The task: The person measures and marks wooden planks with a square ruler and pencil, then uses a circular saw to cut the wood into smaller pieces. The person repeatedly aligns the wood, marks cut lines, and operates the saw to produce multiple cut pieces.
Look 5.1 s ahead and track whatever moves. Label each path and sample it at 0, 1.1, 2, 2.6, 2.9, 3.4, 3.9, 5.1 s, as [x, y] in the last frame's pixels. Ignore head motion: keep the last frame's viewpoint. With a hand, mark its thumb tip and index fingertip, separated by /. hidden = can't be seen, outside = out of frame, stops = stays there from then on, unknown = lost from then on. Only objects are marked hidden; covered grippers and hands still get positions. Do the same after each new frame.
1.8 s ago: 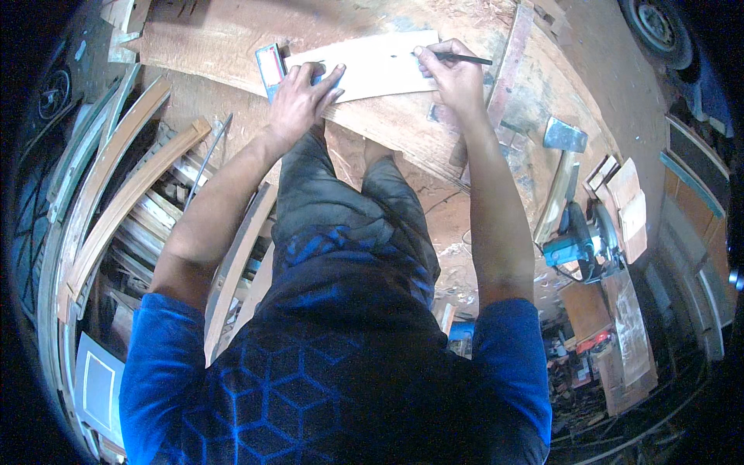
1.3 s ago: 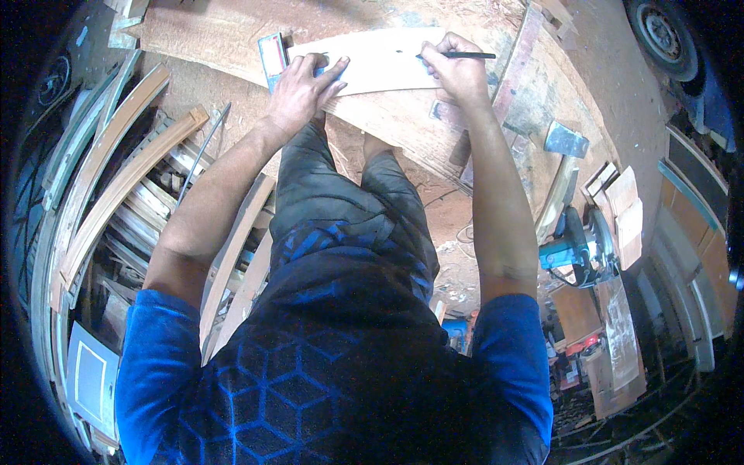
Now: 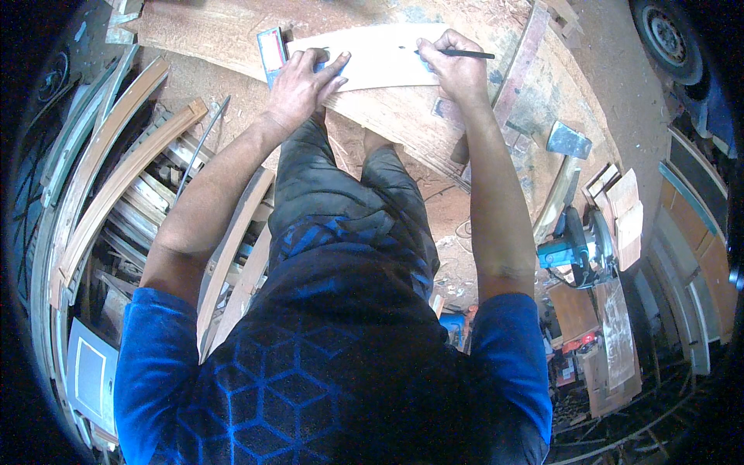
metal try square: [278, 57] [347, 40] [402, 40] [402, 38] [401, 39] [403, 38] [404, 36] [369, 25]
black pencil: [459, 53] [409, 134] [404, 105] [408, 103] [450, 132] [462, 84] [438, 89] [463, 151]
left hand: [340, 81]/[349, 55] [353, 73]/[340, 76] [363, 125]/[401, 79] [372, 115]/[403, 80] [368, 115]/[404, 80] [372, 114]/[407, 81] [373, 115]/[408, 80] [339, 114]/[357, 95]
right hand: [418, 46]/[430, 55] [385, 118]/[386, 115] [385, 95]/[388, 89] [391, 99]/[387, 93] [442, 121]/[425, 115] [472, 72]/[448, 70] [426, 85]/[431, 73] [454, 145]/[447, 147]

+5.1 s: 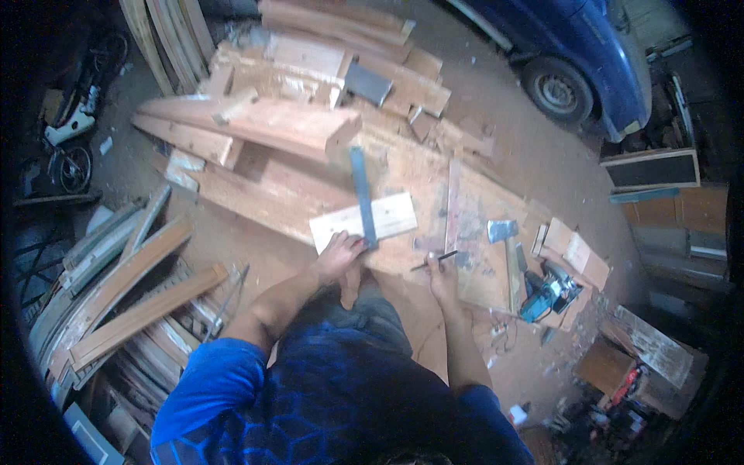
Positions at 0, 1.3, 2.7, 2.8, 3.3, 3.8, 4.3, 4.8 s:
pale wooden plank: [363, 223] [365, 222] [362, 217] [372, 212] [376, 191] [370, 188] [373, 185] [344, 208]
metal try square: [363, 200] [327, 167] stops
cross-shaped wooden guide: [452, 209] [452, 209] [452, 224] [464, 224] [481, 217] [479, 241] stops
small wooden stick: hidden hidden hidden hidden hidden hidden [436, 141] [396, 211]
left hand: [356, 259]/[364, 245] [259, 240]/[268, 249] [361, 241]/[352, 200] [373, 241]/[359, 201] [389, 212]/[356, 183] [381, 209]/[346, 186] [384, 208]/[350, 185] [365, 222]/[321, 214]
right hand: [428, 258]/[425, 263] outside [450, 269]/[463, 247] [462, 271]/[477, 251] [475, 245]/[485, 232] [437, 152]/[436, 146] [429, 146]/[438, 134] [406, 219]/[404, 209]

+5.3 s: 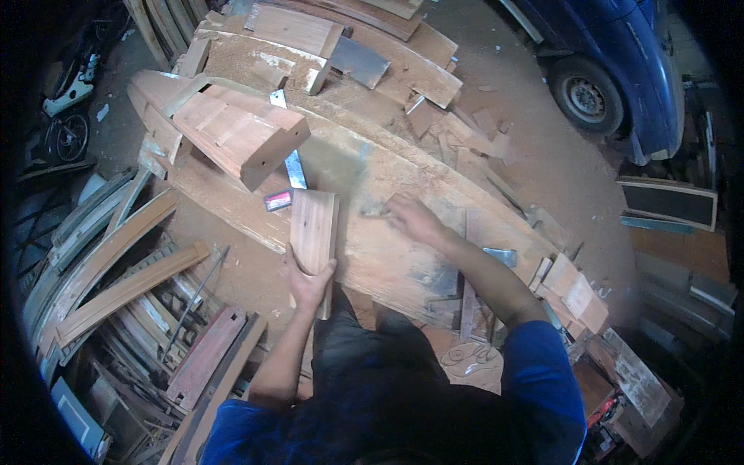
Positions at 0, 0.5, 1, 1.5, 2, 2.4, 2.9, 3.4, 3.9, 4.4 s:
pale wooden plank: [313, 244] [335, 238] [384, 228] [393, 234] [398, 234] [390, 236] [384, 236] stops
cross-shaped wooden guide: [471, 285] [471, 285] [471, 285] [471, 275] [376, 254] [373, 264] stops
teal circular saw: [541, 334] [541, 334] [541, 334] [541, 334] [541, 334] [541, 334] [544, 344] [532, 319] [546, 353] [493, 329]
small wooden stick: [378, 213] [453, 187] hidden hidden hidden hidden hidden hidden hidden hidden
left hand: [334, 263]/[288, 244] [349, 272]/[308, 232] [386, 264]/[364, 216] [397, 264]/[385, 223] [362, 266]/[350, 240] [343, 278]/[334, 255] [418, 320]/[417, 303] [473, 342]/[471, 326] [419, 350]/[414, 337] [486, 342]/[479, 326]
right hand: [390, 217]/[385, 208] [450, 199]/[456, 194] [445, 291]/[454, 281] [460, 321]/[478, 307] [400, 303]/[409, 282] [472, 333]/[488, 327] [529, 331]/[518, 329] [527, 307]/[513, 303] [539, 357]/[530, 350] [497, 330]/[496, 316]

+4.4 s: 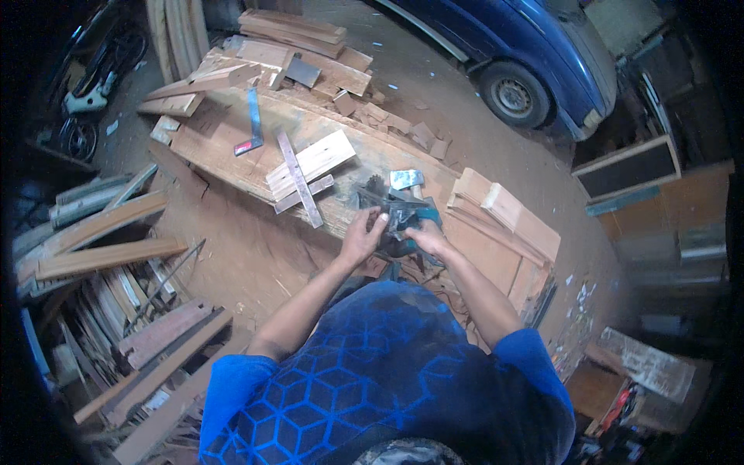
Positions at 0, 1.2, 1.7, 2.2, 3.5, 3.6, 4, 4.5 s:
teal circular saw: [395, 217] [362, 211] [360, 214] [363, 215] [369, 209] [369, 212] [374, 213] [386, 187]
left hand: [383, 217]/[378, 211] [378, 213]/[369, 221] [380, 205]/[373, 214] [372, 194]/[374, 210] [367, 204]/[381, 212] [355, 219]/[365, 224] [297, 258]/[282, 245] [306, 208]/[295, 167]
right hand: [408, 233]/[409, 226] [386, 245]/[397, 233] [382, 241]/[390, 231] [383, 238]/[399, 237] [393, 225]/[382, 243] [396, 228]/[383, 241] [383, 266]/[386, 255] [403, 224]/[393, 215]

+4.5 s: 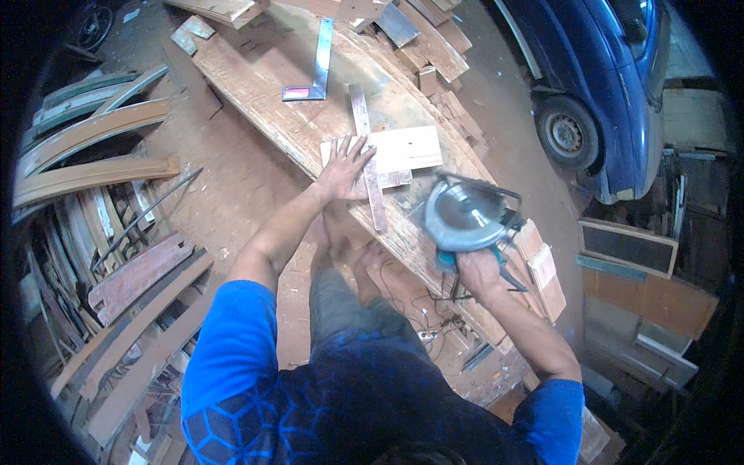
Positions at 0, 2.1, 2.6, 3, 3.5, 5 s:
pale wooden plank: [384, 151] [402, 142] [398, 138] [397, 140] [398, 139] [415, 147]
cross-shaped wooden guide: [369, 163] [375, 141] [366, 140] [365, 139] [365, 138] [366, 122]
teal circular saw: [467, 219] [435, 190] [443, 198] [443, 196] [441, 194] [442, 163]
left hand: [366, 199]/[371, 146] [361, 190]/[356, 139] [346, 170]/[348, 135] [347, 170]/[346, 135] [344, 169]/[348, 138] [352, 179]/[357, 147]
right hand: [467, 262]/[460, 247] [385, 216]/[400, 207] [381, 210]/[388, 210] [382, 208]/[389, 208] [379, 204]/[387, 204] [377, 164]/[382, 175]

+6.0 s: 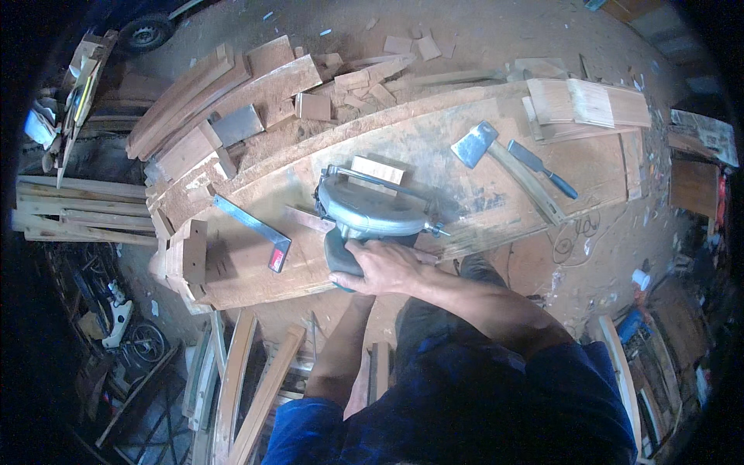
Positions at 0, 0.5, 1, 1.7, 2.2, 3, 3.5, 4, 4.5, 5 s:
pale wooden plank: [374, 177] hidden hidden [337, 246] [358, 212] [360, 143] [293, 116] stops
cross-shaped wooden guide: [314, 221] [310, 219] [303, 209] [351, 265] [341, 225] [322, 285] [321, 298] [388, 215] [325, 223] [325, 223]
teal circular saw: [372, 213] [364, 211] [346, 220] [633, 194] [610, 169] [610, 169] [610, 169] [610, 169] [610, 169] hidden
short pale wood block: hidden [377, 166] [377, 166] [377, 166] [377, 166] [368, 173] [362, 177] [421, 162] [273, 292] [193, 334]
left hand: [388, 255]/[358, 233] [390, 253]/[360, 230] [396, 260]/[361, 232] [370, 291]/[319, 271] [337, 274]/[359, 255] [364, 325]/[318, 302] [364, 308]/[340, 292] [404, 225]/[401, 213] [258, 302]/[261, 287] [185, 346]/[190, 336]
right hand: [336, 279]/[355, 248] [323, 274]/[344, 245] [314, 261]/[333, 235] [595, 179]/[601, 171] [519, 184]/[524, 167] [387, 141]/[378, 131] [375, 185]/[364, 158] [433, 174]/[418, 169] [282, 275]/[287, 269] [234, 281]/[242, 273]

